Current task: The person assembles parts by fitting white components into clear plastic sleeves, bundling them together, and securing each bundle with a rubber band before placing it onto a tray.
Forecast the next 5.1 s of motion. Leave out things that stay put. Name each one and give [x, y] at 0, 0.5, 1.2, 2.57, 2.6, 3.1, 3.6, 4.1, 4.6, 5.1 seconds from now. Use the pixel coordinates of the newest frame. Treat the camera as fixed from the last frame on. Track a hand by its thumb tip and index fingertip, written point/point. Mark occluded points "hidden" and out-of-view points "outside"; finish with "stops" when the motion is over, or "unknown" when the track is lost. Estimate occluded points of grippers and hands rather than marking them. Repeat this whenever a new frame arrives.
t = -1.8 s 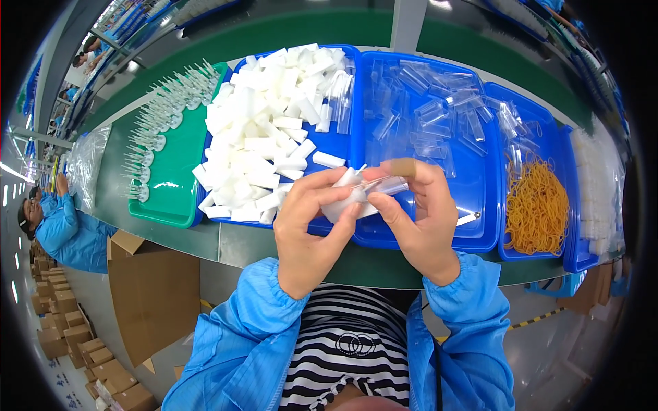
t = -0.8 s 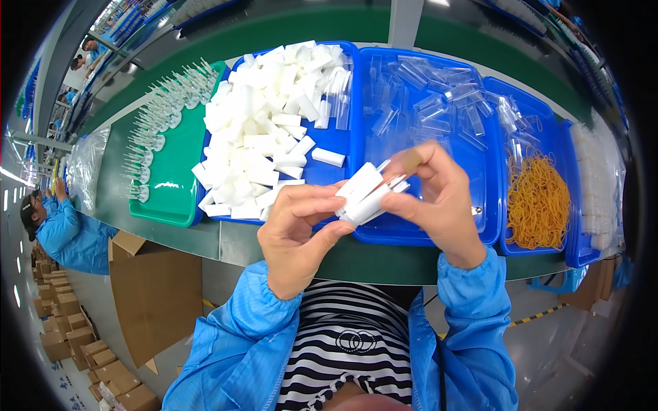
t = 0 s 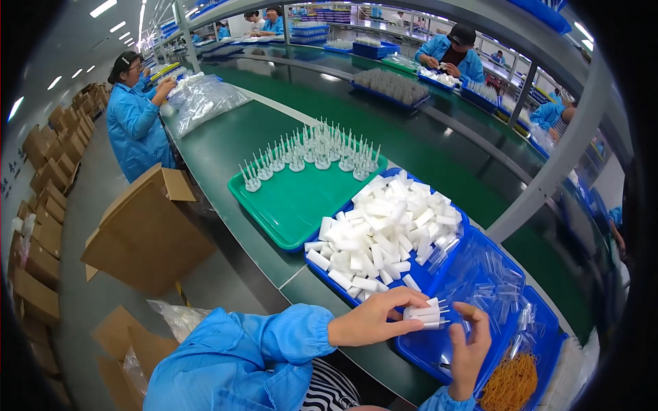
bundle of white pieces on a pronged base: [425, 313] [442, 309] [443, 320] [438, 314] [440, 314] [440, 323] [441, 317] [457, 312] [454, 322] [458, 319]
clear plastic sleeve: hidden hidden hidden [451, 319] [451, 318] [450, 333] hidden hidden hidden hidden
left hand: [419, 327]/[428, 308] [434, 321]/[444, 302] [432, 331]/[446, 316] [429, 319]/[439, 310] [431, 319]/[440, 310] [438, 331]/[442, 324] [435, 326]/[449, 310] [442, 321]/[456, 305] [436, 338]/[448, 329] [434, 334]/[445, 309]
right hand: [446, 328]/[460, 315] [460, 336]/[467, 323] [458, 327]/[460, 317] [451, 321]/[466, 320] [452, 322]/[467, 320] [459, 328]/[466, 330] [457, 316]/[462, 319] [476, 312]/[484, 307] [466, 324]/[481, 319] [466, 323]/[482, 320]

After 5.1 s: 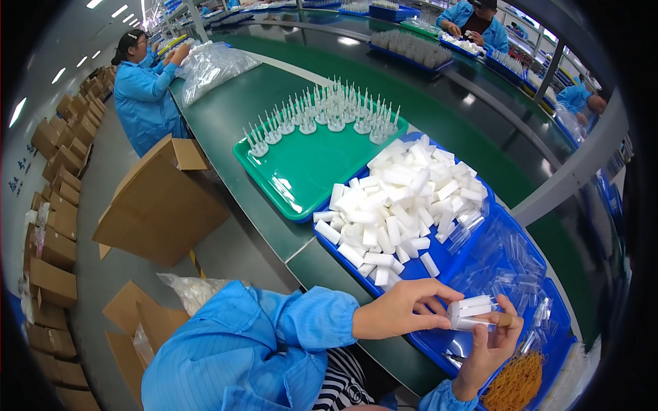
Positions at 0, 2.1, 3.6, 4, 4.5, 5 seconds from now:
bundle of white pieces on a pronged base: [471, 312] [446, 305] [451, 311] [452, 292] [468, 305] [472, 323]
clear plastic sleeve: hidden [477, 315] [463, 324] [468, 304] hidden hidden
left hand: [444, 327]/[458, 300] [431, 317]/[447, 300] [441, 325]/[459, 309] [444, 313]/[462, 294] [456, 343]/[478, 300] [459, 333]/[476, 297]
right hand: [479, 319]/[496, 316] [488, 321]/[502, 298] [475, 330]/[486, 325] [458, 318]/[488, 301] [448, 315]/[506, 298] [446, 333]/[501, 313]

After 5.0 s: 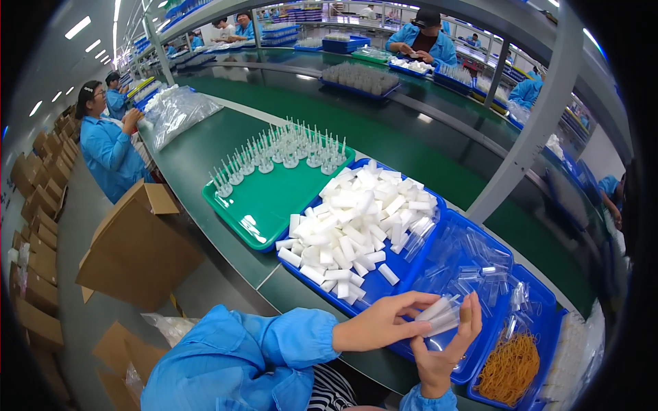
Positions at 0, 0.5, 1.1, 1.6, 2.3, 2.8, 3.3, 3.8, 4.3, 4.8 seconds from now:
bundle of white pieces on a pronged base: [439, 315] [433, 314] [432, 320] [419, 328] [412, 310] [411, 314] [430, 291] [434, 327] [426, 285] [431, 351]
yellow rubber band: hidden hidden hidden hidden hidden [534, 348] [452, 296] [460, 304] [468, 314] hidden
left hand: [427, 326]/[438, 292] [427, 328]/[435, 299] [438, 334]/[445, 326] [413, 347]/[422, 333] [419, 348]/[423, 322] [424, 344]/[423, 333] [441, 307]/[439, 291] [431, 343]/[432, 326] [449, 308]/[444, 288] [424, 362]/[455, 319]
right hand: [417, 330]/[465, 300] [413, 331]/[453, 305] [428, 330]/[451, 306] [414, 324]/[443, 309] [511, 343]/[512, 338] [535, 352]/[540, 350] [460, 309]/[465, 302] [406, 350]/[446, 289] [539, 349]/[538, 318] [427, 377]/[471, 321]

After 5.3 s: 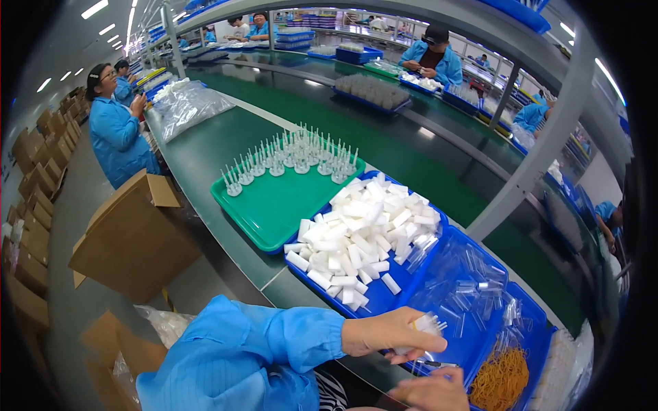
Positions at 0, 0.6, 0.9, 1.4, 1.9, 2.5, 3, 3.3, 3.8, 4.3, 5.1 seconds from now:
bundle of white pieces on a pronged base: [425, 330] [425, 363] [419, 383] [372, 368] [389, 381] [416, 338] [410, 341] [412, 335] [415, 355] [411, 357] [412, 365]
yellow rubber band: hidden hidden hidden [358, 372] [394, 375] [417, 332] [413, 335] [414, 330] [418, 348] [414, 351] [415, 359]
left hand: [439, 352]/[430, 357] [424, 374]/[459, 322] [418, 373]/[451, 332] [388, 394]/[400, 361] [362, 404]/[404, 357] [400, 358]/[429, 311] [396, 358]/[424, 313] [397, 356]/[420, 310] [401, 365]/[427, 321] [399, 372]/[421, 327] [400, 382]/[430, 340]
right hand: outside/[410, 394] [416, 384]/[460, 343] [397, 379]/[432, 354] [356, 388]/[391, 363] [373, 396]/[419, 361] [405, 358]/[436, 321] [401, 367]/[435, 322] [408, 354]/[433, 322] [404, 374]/[438, 340] [400, 378]/[433, 341] [404, 384]/[434, 348]

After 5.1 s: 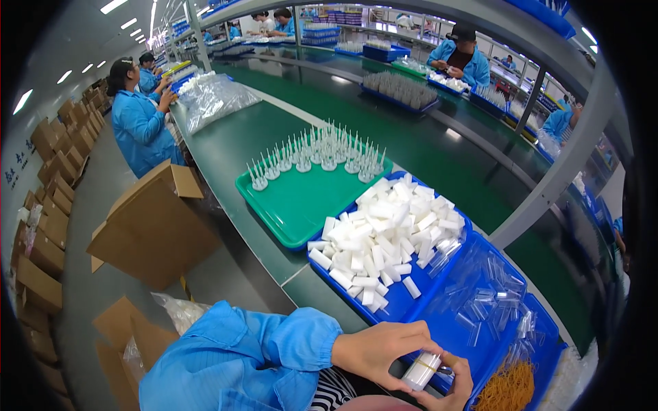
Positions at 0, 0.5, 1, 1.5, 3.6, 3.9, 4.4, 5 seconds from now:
bundle of white pieces on a pronged base: [423, 370] [432, 364] [445, 360] [423, 364] [409, 337] [404, 315] [403, 311] [398, 329]
yellow rubber band: [426, 365] [436, 359] [449, 353] [426, 359] [407, 338] [395, 318] [400, 316] [393, 336]
metal tweezers: hidden hidden hidden hidden [450, 363] [451, 352] [456, 337] [441, 329]
left hand: [408, 387]/[443, 347] [410, 382]/[446, 341] [423, 377]/[452, 331] [403, 377]/[438, 337] [418, 345]/[426, 328] [419, 331]/[423, 320] [418, 324]/[429, 300] [409, 349]/[418, 330]
right hand: [412, 389]/[446, 354] [415, 389]/[453, 351] [426, 379]/[466, 347] [404, 386]/[441, 351] [441, 367]/[457, 349] [451, 365]/[461, 357] [451, 348]/[463, 337] [443, 336]/[454, 329]

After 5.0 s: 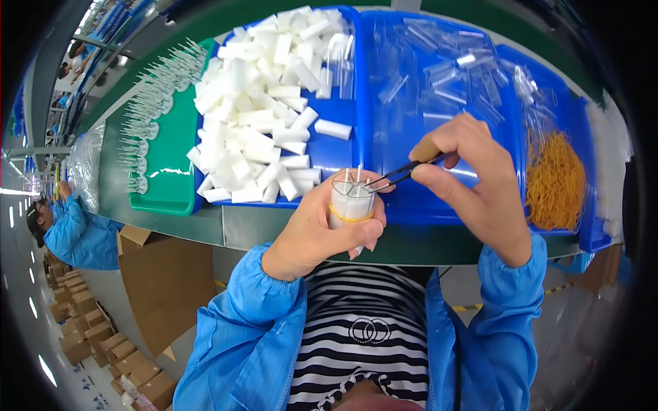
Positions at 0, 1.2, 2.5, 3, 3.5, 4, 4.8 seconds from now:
bundle of white pieces on a pronged base: [352, 204] [352, 222] hidden hidden hidden hidden hidden
metal tweezers: [406, 170] [446, 181] stops
white foam piece: [333, 128] [333, 128] [333, 128] [333, 128] [326, 128] [342, 147] [436, 132]
pronged plastic base: hidden hidden hidden hidden [163, 130] [296, 187] [385, 205]
left hand: [382, 226]/[385, 182] [291, 160]/[402, 198] [300, 235]/[303, 193] [159, 139]/[154, 132] [164, 137]/[160, 128] [282, 206]/[281, 194] [369, 231]/[390, 218]
right hand: [418, 176]/[427, 157] [442, 187]/[451, 164] [610, 234]/[617, 235] [544, 171]/[544, 157] [346, 129]/[339, 123] [341, 172]/[339, 121] [439, 135]/[437, 107]

